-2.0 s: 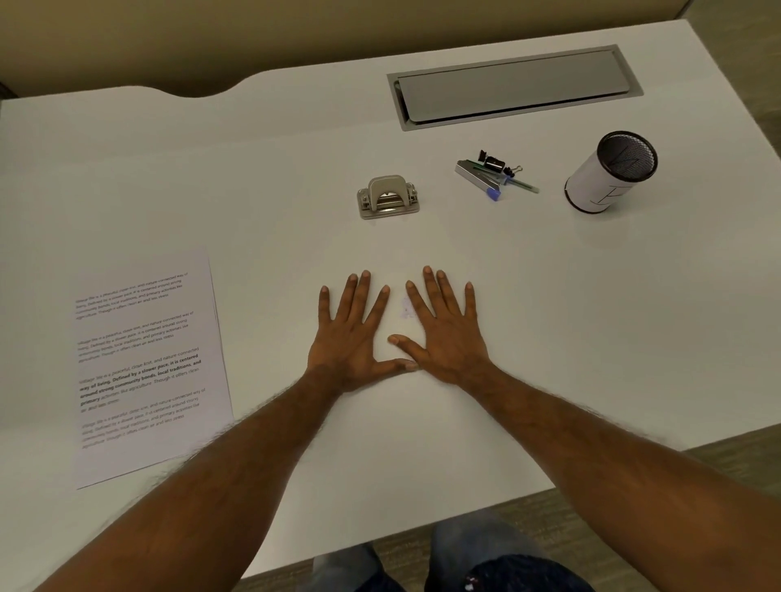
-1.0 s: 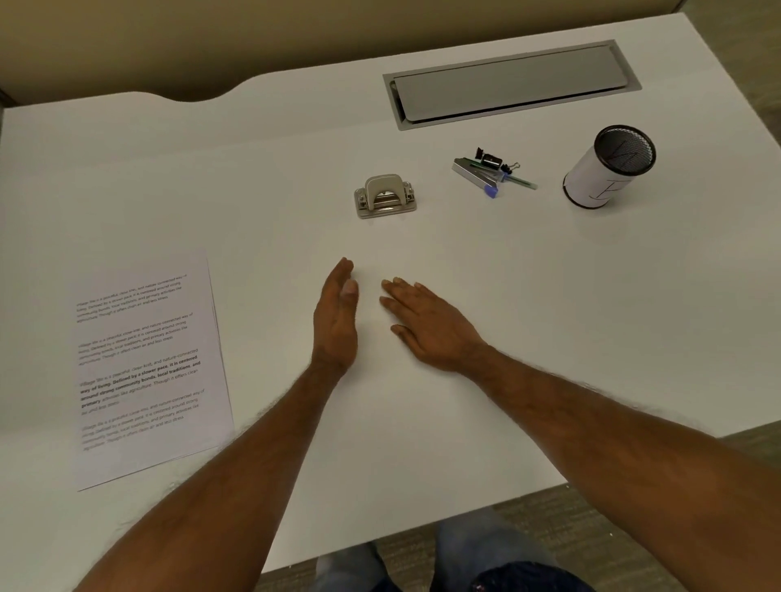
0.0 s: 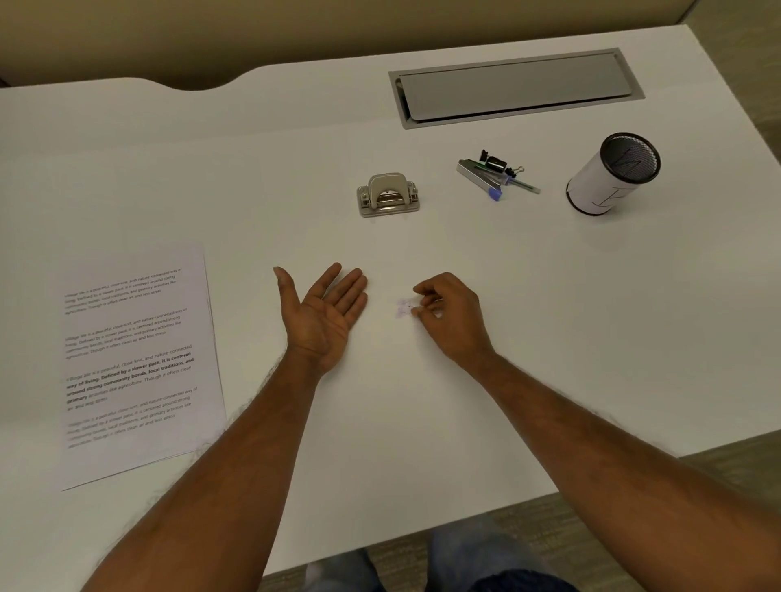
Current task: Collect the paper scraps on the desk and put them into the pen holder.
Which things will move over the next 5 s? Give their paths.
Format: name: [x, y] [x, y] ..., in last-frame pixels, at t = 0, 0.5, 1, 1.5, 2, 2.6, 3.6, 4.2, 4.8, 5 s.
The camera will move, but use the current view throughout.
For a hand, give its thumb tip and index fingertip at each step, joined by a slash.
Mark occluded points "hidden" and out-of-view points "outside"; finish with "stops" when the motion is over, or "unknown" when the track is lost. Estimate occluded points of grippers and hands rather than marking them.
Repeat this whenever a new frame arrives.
clump of white paper scraps: [406, 306] [398, 301] [389, 296] [378, 289] [373, 289] [378, 292] [335, 317] [341, 314] [351, 309] [358, 304]
left hand: [285, 268]/[343, 270] [283, 266]/[344, 266] [282, 256]/[353, 253] [313, 253]/[377, 252] [342, 247]/[395, 242] [349, 246]/[403, 241] [297, 268]/[358, 270] [295, 268]/[363, 267] [306, 264]/[368, 259] [316, 260]/[375, 255]
right hand: [419, 308]/[419, 292] [415, 324]/[404, 318] [408, 310]/[406, 310] [383, 284]/[377, 270] [381, 278]/[375, 273] [389, 268]/[380, 251] [426, 302]/[429, 290] [416, 326]/[402, 313] [419, 303]/[409, 298] [407, 288]/[404, 276]

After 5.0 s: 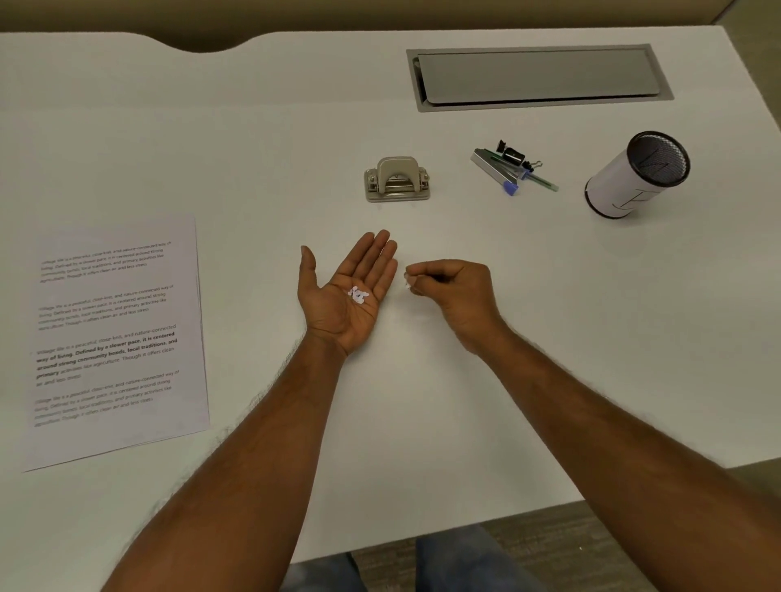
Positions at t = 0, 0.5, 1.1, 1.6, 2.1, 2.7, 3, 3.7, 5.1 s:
clump of white paper scraps: [358, 294] [373, 287] [377, 282] [378, 278] [425, 269] [583, 171] [629, 130] [642, 140] [635, 181]
left hand: [315, 244]/[379, 243] [339, 241]/[396, 237] [340, 234]/[399, 231] [344, 219]/[404, 227] [408, 192]/[473, 217] [610, 77]/[654, 114] [673, 30]/[708, 75] [715, 32]/[721, 80] [746, 18]/[762, 81]
right hand: [412, 281]/[409, 268] [384, 270]/[377, 262] [380, 261]/[381, 252] [425, 227]/[415, 215] [529, 253]/[523, 239] [711, 168]/[722, 160] [693, 151]/[704, 136] [695, 146]/[693, 137] [697, 173]/[706, 134]

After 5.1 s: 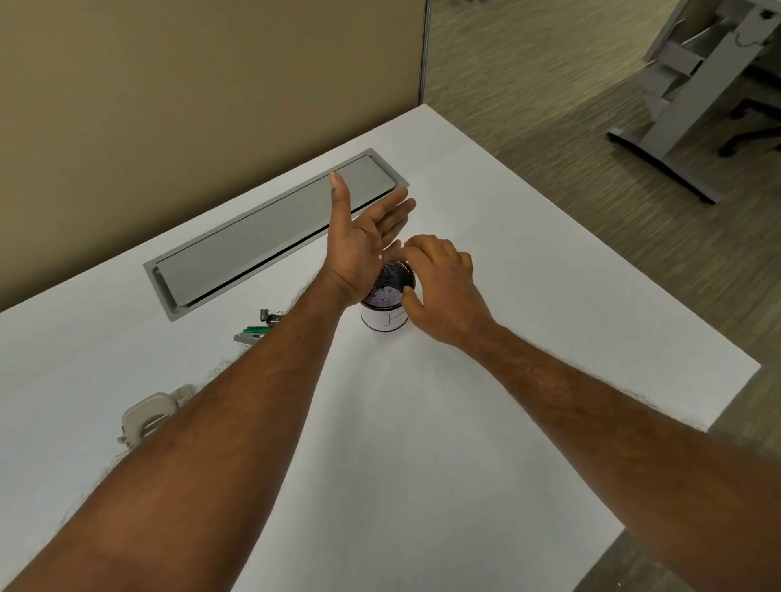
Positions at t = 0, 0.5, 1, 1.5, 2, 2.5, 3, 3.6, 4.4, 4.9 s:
left hand: [339, 181]/[410, 196] [339, 185]/[411, 203] [304, 196]/[392, 202] [169, 325]/[277, 294] [72, 504]/[155, 465] outside/[118, 560] outside/[101, 563] outside/[92, 572] outside/[86, 577] outside/[87, 579]
right hand: [409, 289]/[395, 255] [404, 295]/[386, 257] [408, 282]/[401, 270] [403, 298]/[394, 295] [294, 481]/[280, 473] [221, 582]/[217, 514] outside outside/[199, 583] outside/[184, 579] outside

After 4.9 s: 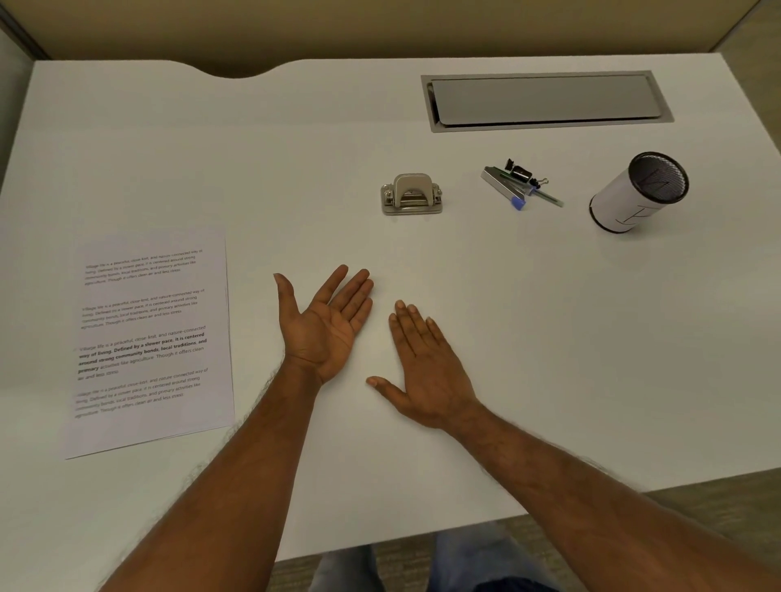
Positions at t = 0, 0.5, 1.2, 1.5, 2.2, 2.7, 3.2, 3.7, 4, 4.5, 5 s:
few tiny white paper dots: hidden hidden [391, 301] [395, 295] [403, 283] [398, 286] [386, 308] [384, 311] [379, 308] [334, 317] [335, 321]
left hand: [284, 275]/[345, 272] [291, 278]/[354, 277] [336, 253]/[404, 258] [365, 247]/[426, 245] [366, 222]/[437, 219] [363, 223]/[431, 225] [355, 249]/[420, 256] [348, 255]/[415, 260] [342, 254]/[405, 256] [297, 267]/[354, 265] [293, 272]/[355, 268]
right hand: [374, 373]/[399, 314] [433, 316]/[427, 295] [400, 299]/[386, 286] [398, 288]/[399, 274] [416, 258]/[407, 249] [422, 261]/[413, 250] [400, 294]/[393, 289] [391, 299]/[395, 298] [418, 284]/[413, 280] [405, 347]/[421, 300] [400, 349]/[410, 305]

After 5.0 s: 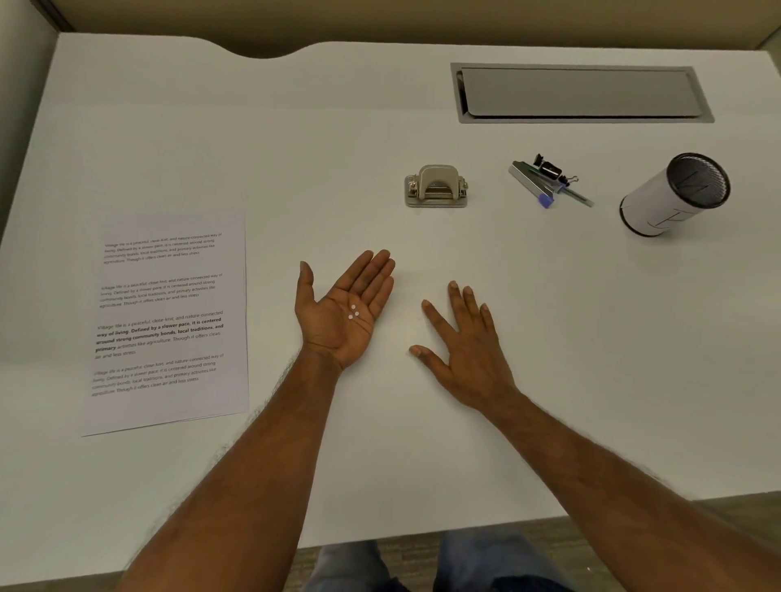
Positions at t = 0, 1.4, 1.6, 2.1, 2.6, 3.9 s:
few tiny white paper dots: [353, 312] [510, 250] [552, 232] [686, 155] [737, 140] hidden
left hand: [313, 261]/[376, 260] [486, 181]/[555, 192] [531, 156]/[602, 175] [705, 62]/[756, 104] outside outside
right hand: [418, 345]/[429, 300] [544, 226]/[539, 216] [603, 208]/[594, 198] [770, 161]/[766, 150] [771, 160]/[779, 131] [735, 202]/[743, 164]

